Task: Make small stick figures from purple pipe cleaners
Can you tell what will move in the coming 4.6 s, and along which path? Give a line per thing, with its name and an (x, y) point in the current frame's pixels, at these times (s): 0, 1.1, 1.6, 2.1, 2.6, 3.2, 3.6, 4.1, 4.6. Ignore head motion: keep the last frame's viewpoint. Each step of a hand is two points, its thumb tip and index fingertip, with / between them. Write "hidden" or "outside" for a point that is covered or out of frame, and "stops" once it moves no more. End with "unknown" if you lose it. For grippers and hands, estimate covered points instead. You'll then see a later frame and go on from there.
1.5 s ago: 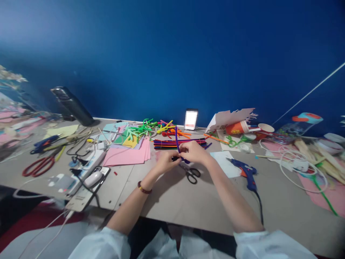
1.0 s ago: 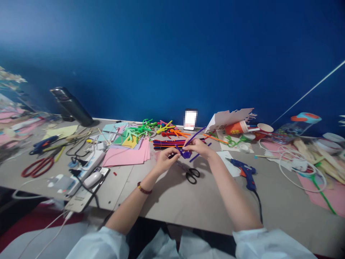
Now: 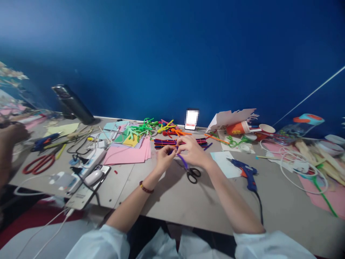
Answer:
purple pipe cleaner stick figure: (178, 152) (179, 147) (177, 154) (185, 155) (187, 156) (180, 148) (179, 155) (187, 155) (187, 155)
left hand: (177, 150)/(176, 151) (177, 149)/(175, 151) (182, 158)/(181, 158) (180, 160)/(183, 160) (183, 159)/(184, 161) (178, 151)/(176, 152) (180, 158)/(181, 157) (182, 159)/(185, 160) (186, 157)/(187, 157)
right hand: (178, 153)/(178, 156) (181, 146)/(183, 146) (180, 151)/(179, 153) (183, 150)/(186, 148) (183, 150)/(187, 149) (185, 151)/(187, 151) (181, 154)/(182, 155) (183, 148)/(186, 148) (182, 145)/(187, 145)

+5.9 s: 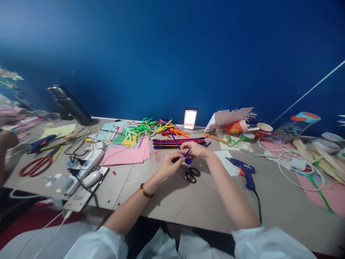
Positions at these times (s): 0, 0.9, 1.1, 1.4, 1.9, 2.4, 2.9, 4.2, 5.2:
purple pipe cleaner stick figure: (185, 156) (179, 151) (180, 151) (179, 151) (178, 151) (183, 157) (178, 153) (180, 154) (185, 159)
left hand: (186, 158)/(187, 160) (179, 149)/(179, 153) (179, 150)/(179, 154) (178, 150)/(179, 152) (176, 151)/(178, 151) (181, 159)/(184, 159) (176, 152)/(178, 152) (177, 154)/(179, 154) (184, 158)/(185, 158)
right hand: (179, 151)/(182, 151) (180, 146)/(175, 145) (180, 148)/(178, 149) (180, 148)/(179, 150) (184, 149)/(180, 151) (184, 150)/(181, 154) (183, 152)/(182, 155) (186, 156)/(189, 161) (186, 149)/(186, 153)

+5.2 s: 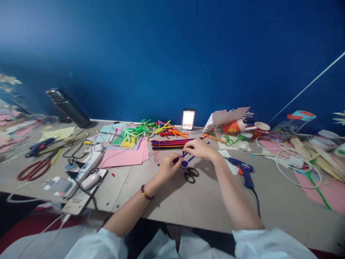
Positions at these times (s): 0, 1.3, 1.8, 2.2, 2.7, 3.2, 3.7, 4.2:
purple pipe cleaner stick figure: (183, 159) (180, 156) (175, 153) (181, 158) (180, 157) (177, 155) (185, 159) (188, 151)
left hand: (182, 158)/(184, 158) (178, 156)/(181, 157) (173, 152)/(175, 151) (179, 157)/(183, 158) (179, 155)/(181, 155) (174, 152)/(176, 153) (183, 158)/(187, 159) (186, 150)/(188, 151)
right hand: (184, 150)/(184, 154) (181, 147)/(181, 149) (181, 153)/(181, 157) (183, 148)/(182, 152) (184, 148)/(181, 152) (182, 157)/(184, 162) (188, 150)/(188, 154) (193, 154)/(193, 158)

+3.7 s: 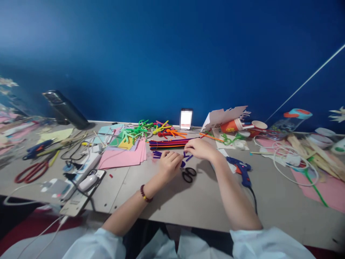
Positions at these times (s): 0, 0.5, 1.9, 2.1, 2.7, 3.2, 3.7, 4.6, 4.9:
purple pipe cleaner stick figure: (183, 159) (186, 151) (183, 151) (184, 152) (186, 157) (185, 155) (186, 155) (185, 154) (181, 153)
left hand: (181, 158)/(184, 159) (184, 150)/(186, 151) (182, 150)/(184, 150) (183, 150)/(184, 149) (185, 155)/(186, 156) (183, 153)/(185, 153) (184, 155)/(186, 155) (184, 153)/(186, 154) (179, 149)/(182, 150)
right hand: (185, 150)/(186, 154) (191, 154)/(191, 158) (188, 150)/(190, 155) (187, 149)/(190, 155) (188, 152)/(188, 156) (188, 152)/(189, 156) (188, 149)/(189, 153) stops

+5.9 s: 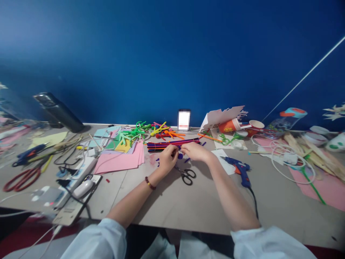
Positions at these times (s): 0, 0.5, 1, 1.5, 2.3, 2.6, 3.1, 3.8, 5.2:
left hand: (177, 151)/(179, 152) (182, 155)/(184, 155) (183, 153)/(185, 154) (176, 147)/(177, 149) (179, 148)/(182, 150) (178, 147)/(180, 148) (180, 154)/(183, 152) (180, 154)/(184, 153) (176, 143)/(174, 147)
right hand: (182, 149)/(184, 155) (185, 145)/(186, 150) (184, 145)/(185, 150) (180, 148)/(182, 153) (184, 145)/(185, 151) (184, 149)/(183, 152) (184, 150)/(184, 153) (186, 149)/(189, 156) (182, 143)/(181, 145)

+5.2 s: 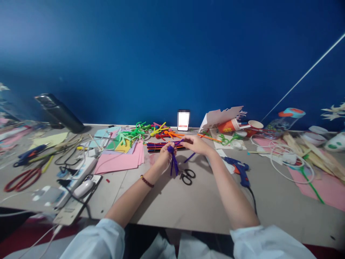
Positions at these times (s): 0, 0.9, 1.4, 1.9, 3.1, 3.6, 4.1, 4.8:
purple pipe cleaner stick figure: (173, 153) (177, 152) (179, 159) (173, 159) (164, 158) (171, 161) (172, 163) (174, 164)
small black-handled scissors: (184, 174) (184, 174) (184, 174) (184, 174) (183, 159) (184, 161) stops
left hand: (176, 143)/(174, 147) (170, 142)/(174, 145) (179, 154)/(179, 156) (174, 150)/(173, 153) (167, 147)/(166, 153) (173, 153)/(171, 154) (175, 155)/(173, 156) (177, 156)/(175, 158)
right hand: (181, 143)/(180, 145) (178, 142)/(179, 142) (180, 151)/(181, 152) (189, 166)/(185, 165) (181, 165)/(186, 160) (185, 166)/(187, 161) (187, 167)/(187, 165) (183, 169)/(187, 172)

